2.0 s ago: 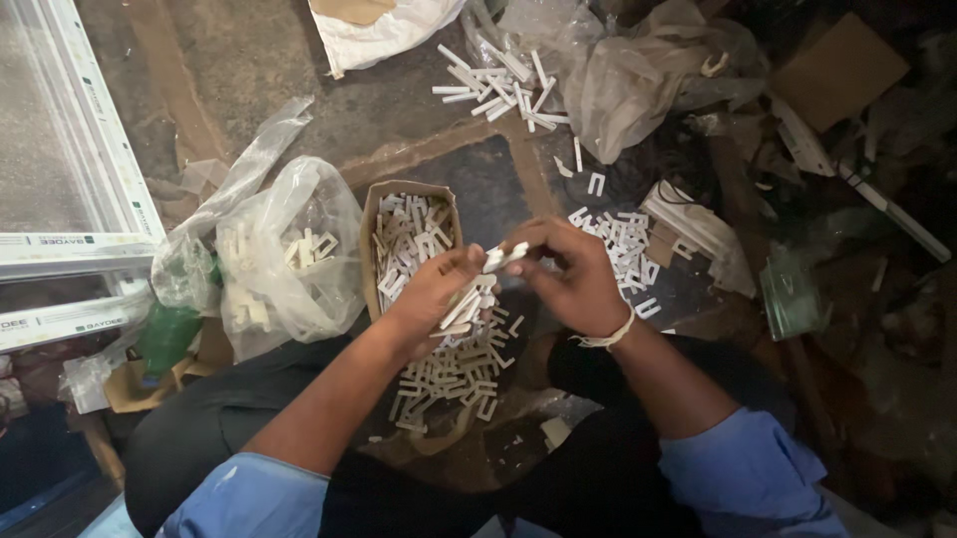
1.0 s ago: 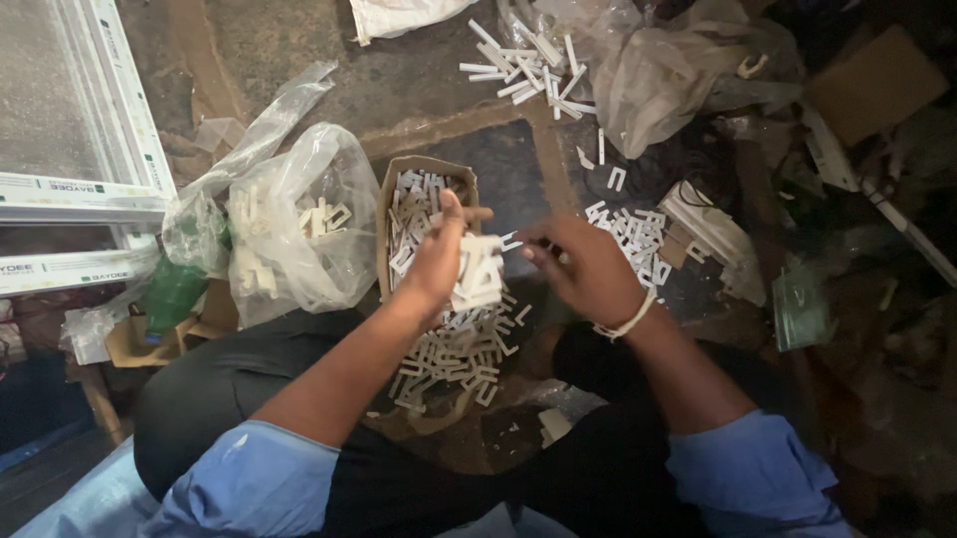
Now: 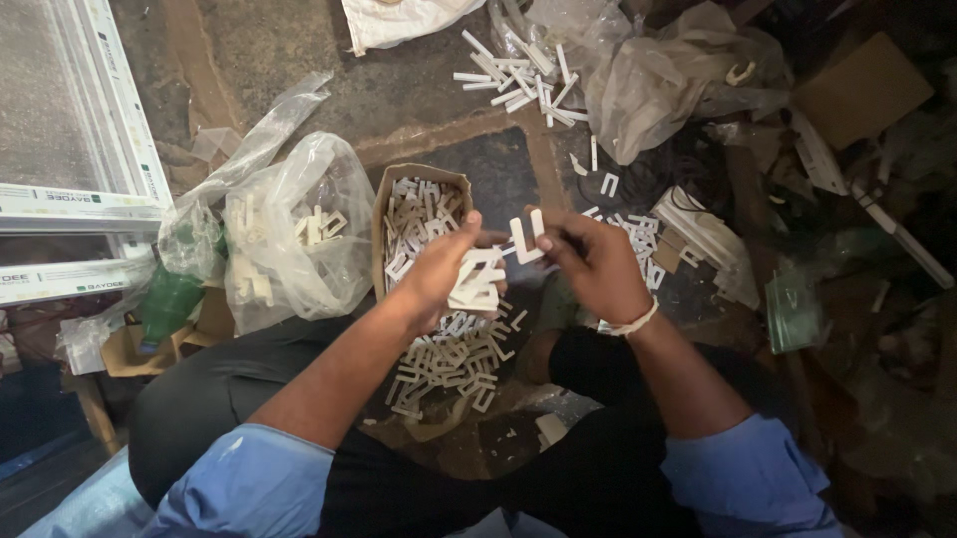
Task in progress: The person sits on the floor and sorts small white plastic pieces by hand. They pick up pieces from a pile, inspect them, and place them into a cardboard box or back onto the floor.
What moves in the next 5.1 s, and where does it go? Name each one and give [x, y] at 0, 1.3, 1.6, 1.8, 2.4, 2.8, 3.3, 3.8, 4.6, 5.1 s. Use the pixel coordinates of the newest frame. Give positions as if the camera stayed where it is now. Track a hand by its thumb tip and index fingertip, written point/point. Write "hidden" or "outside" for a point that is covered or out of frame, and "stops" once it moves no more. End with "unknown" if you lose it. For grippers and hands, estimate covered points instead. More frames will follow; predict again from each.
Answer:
first handful of white plastic clips: [477, 281] [478, 282] [488, 290] [492, 314] [494, 298] [449, 299] [451, 280] [486, 245] [515, 232] [514, 223]
white slotted plastic clip: hidden hidden hidden hidden [521, 255] [759, 220] hidden hidden hidden hidden
white two-pronged plastic clip: hidden hidden hidden hidden [507, 277] [463, 278] [463, 265] [496, 223] [521, 202] [517, 194]
left hand: [469, 217]/[505, 242] [479, 244]/[501, 237] [478, 224]/[509, 234] [475, 227]/[513, 247] [512, 281]/[522, 253] [459, 284]/[475, 269] [454, 268]/[465, 255] [491, 227]/[510, 203] [503, 216]/[529, 175] [513, 191]/[530, 159]
right hand: [543, 245]/[532, 220] [570, 243]/[574, 230] [573, 249]/[574, 220] [509, 304]/[505, 268] [515, 268]/[520, 251] [754, 240]/[768, 202] [598, 292]/[603, 274] [674, 241]/[671, 243] [473, 340]/[479, 331] [545, 291]/[551, 282]

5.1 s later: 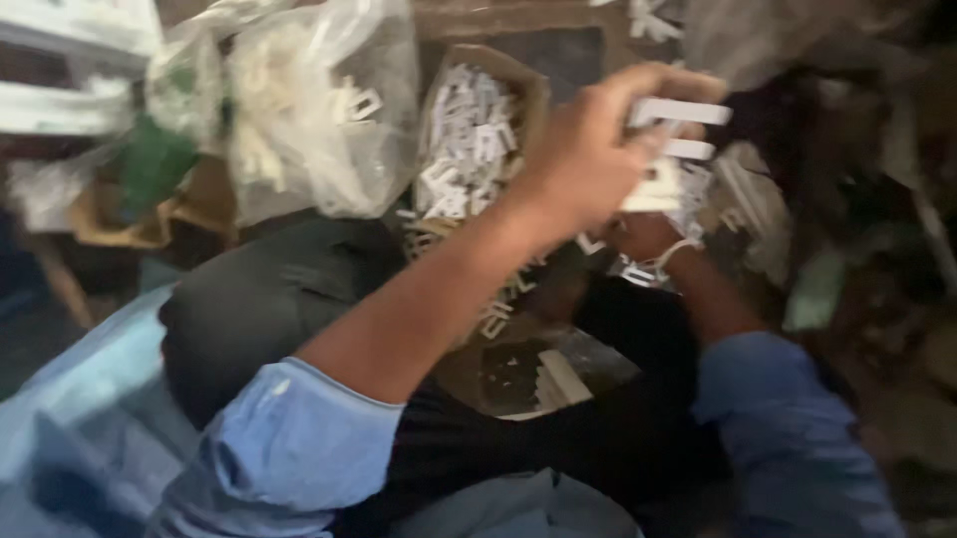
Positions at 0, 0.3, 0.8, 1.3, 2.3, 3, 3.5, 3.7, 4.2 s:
first handful of white plastic clips: [662, 164] [618, 190] [560, 208] [584, 214] [571, 201] [567, 188] [613, 213] [610, 207] [595, 192]
white two-pronged plastic clip: [680, 129] [646, 158] [610, 186] [644, 200] [695, 217] [582, 313] hidden hidden hidden
white slotted plastic clip: hidden hidden [701, 187] [757, 203] hidden hidden hidden hidden hidden
left hand: [678, 124]/[715, 85] [647, 169]/[661, 141] [608, 197]/[579, 175] [630, 202]/[609, 187] [584, 175]/[609, 152] [583, 117]/[599, 132] [616, 213]/[644, 160] [618, 208]/[637, 148] [618, 204]/[632, 165]
right hand: [592, 232]/[597, 222] [816, 181]/[822, 167] [707, 195]/[716, 172] [757, 203]/[757, 199] [676, 247]/[710, 208] [609, 329]/[591, 255] [624, 241]/[621, 205] [625, 240]/[625, 215] [653, 254]/[660, 242]

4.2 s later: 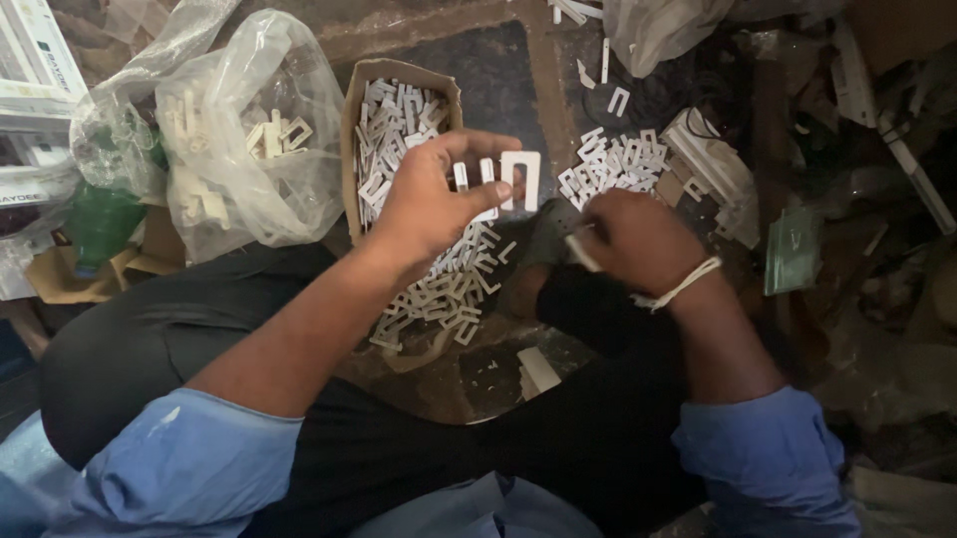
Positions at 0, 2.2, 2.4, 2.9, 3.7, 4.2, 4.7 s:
second handful of white plastic clips: hidden hidden hidden hidden hidden [437, 181] [495, 160]
left hand: [510, 191]/[518, 150] outside outside outside outside outside [444, 227]/[440, 98]
right hand: [574, 236]/[582, 222] [436, 224]/[425, 195] [405, 217]/[396, 192] [409, 215]/[403, 193] [407, 205]/[405, 185] [439, 172]/[441, 155] [521, 159]/[513, 134]

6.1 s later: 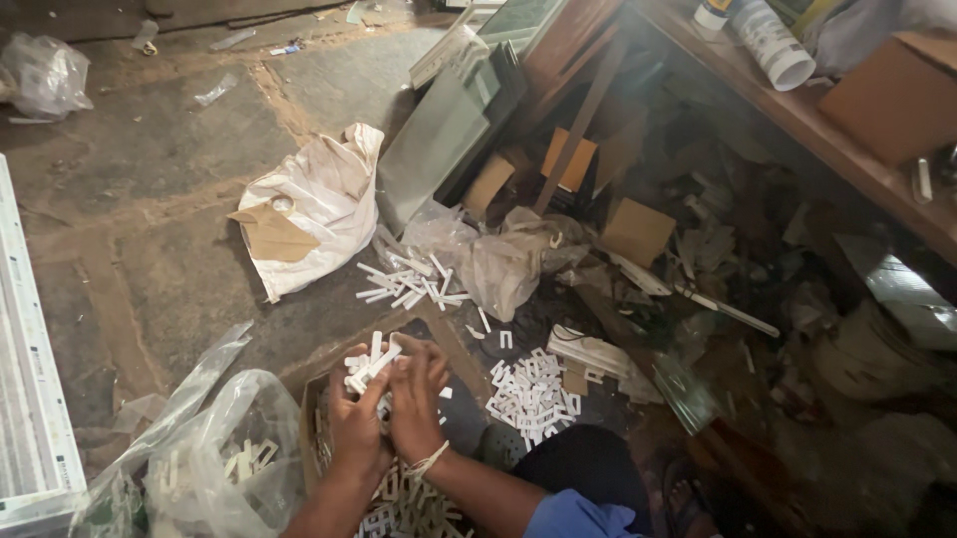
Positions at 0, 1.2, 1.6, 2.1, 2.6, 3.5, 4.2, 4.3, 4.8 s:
second handful of white plastic clips: [372, 366] [276, 381] [374, 377] [373, 401] [364, 404] [378, 410] [382, 425] [370, 418] [358, 424]
white U-shaped plastic clip: hidden hidden [396, 364] [450, 352] [424, 381] [428, 406] [465, 385] [477, 375] hidden
long white slotted plastic clip: hidden hidden hidden hidden hidden hidden [419, 394] [434, 377] [517, 375]
left hand: [382, 371]/[364, 350] [281, 380]/[248, 353] [387, 379]/[364, 350] [390, 402]/[368, 374] [370, 396]/[349, 371] [390, 400]/[374, 379] [402, 410]/[395, 386] [387, 404]/[377, 381] [351, 388]/[359, 386]
right hand: [405, 362]/[399, 345] [390, 372]/[380, 349] [408, 378]/[409, 356] [449, 358]/[451, 356] [433, 386]/[424, 356] [413, 409]/[407, 405] [437, 384]/[443, 389] [446, 369]/[451, 381] [514, 368]/[523, 356]

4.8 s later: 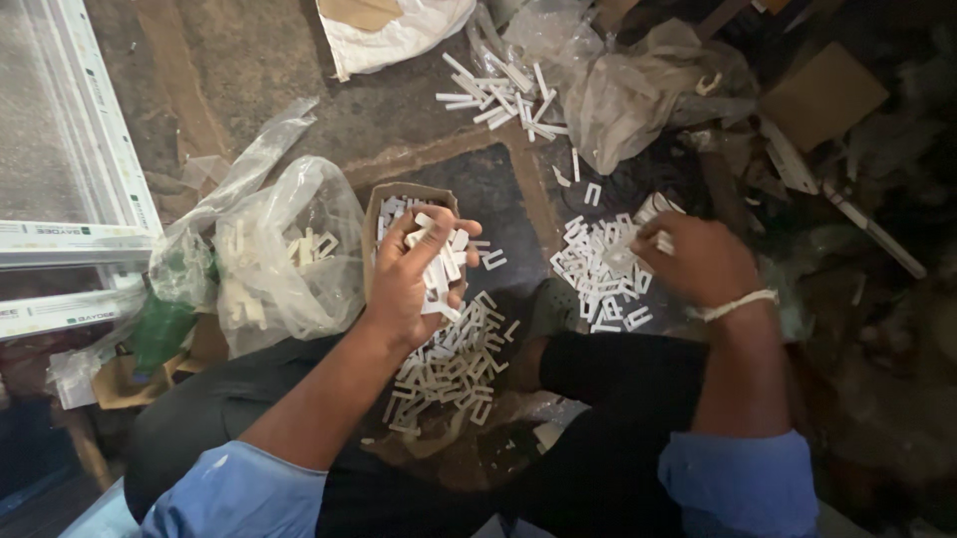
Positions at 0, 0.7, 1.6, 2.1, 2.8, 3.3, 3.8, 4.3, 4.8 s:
second handful of white plastic clips: [440, 262] [465, 298] [462, 278] [473, 285] [455, 270] [443, 258] [435, 247] [439, 245] [470, 270]
left hand: [439, 220]/[447, 218] [460, 237]/[476, 244] [433, 212]/[483, 237] [443, 223]/[489, 253] [396, 208]/[454, 230] [387, 199]/[441, 216] [380, 191]/[440, 208] [384, 189]/[445, 208] [451, 233]/[476, 226]
right hand: [626, 243]/[638, 230] [485, 290]/[494, 259] [566, 255]/[579, 220] [499, 286]/[509, 268] [492, 313]/[494, 291] [484, 318]/[482, 319] [484, 379]/[464, 346] [477, 348]/[466, 310] [480, 295]/[494, 269]

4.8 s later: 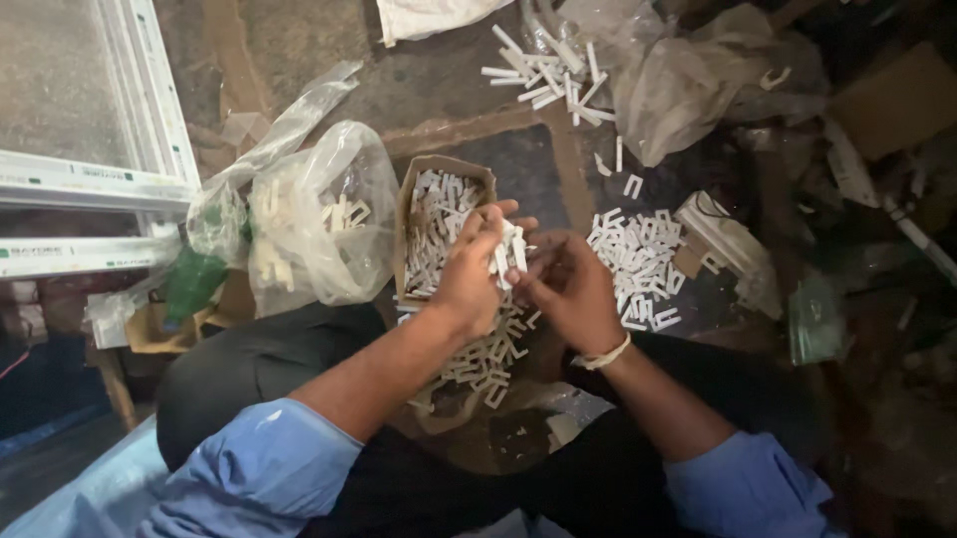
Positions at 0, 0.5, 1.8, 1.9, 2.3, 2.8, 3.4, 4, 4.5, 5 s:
second handful of white plastic clips: [507, 250] [509, 230] [504, 224] [507, 224] [521, 247] [529, 249] [509, 237] [485, 232] [521, 242] [505, 292]
white U-shaped plastic clip: hidden [557, 236] [601, 230] [613, 233] hidden hidden hidden hidden hidden hidden
white U-shaped plastic clip: hidden hidden hidden hidden hidden hidden [515, 235] [551, 283] hidden hidden
left hand: [492, 209]/[517, 205] [526, 226]/[524, 205] [502, 205]/[515, 183] [508, 205]/[517, 185] [535, 227]/[546, 218] [534, 256]/[549, 211] [524, 240]/[530, 210] [506, 225]/[504, 192] [537, 255]/[542, 199] [504, 227]/[531, 243]
right hand: [516, 276]/[532, 251] [566, 238]/[555, 233] [617, 233]/[602, 222] [632, 237]/[624, 222] [572, 269]/[576, 245] [662, 245]/[668, 234] [610, 269]/[617, 232] [552, 293]/[552, 276] [547, 260]/[554, 243] [532, 292]/[525, 269]

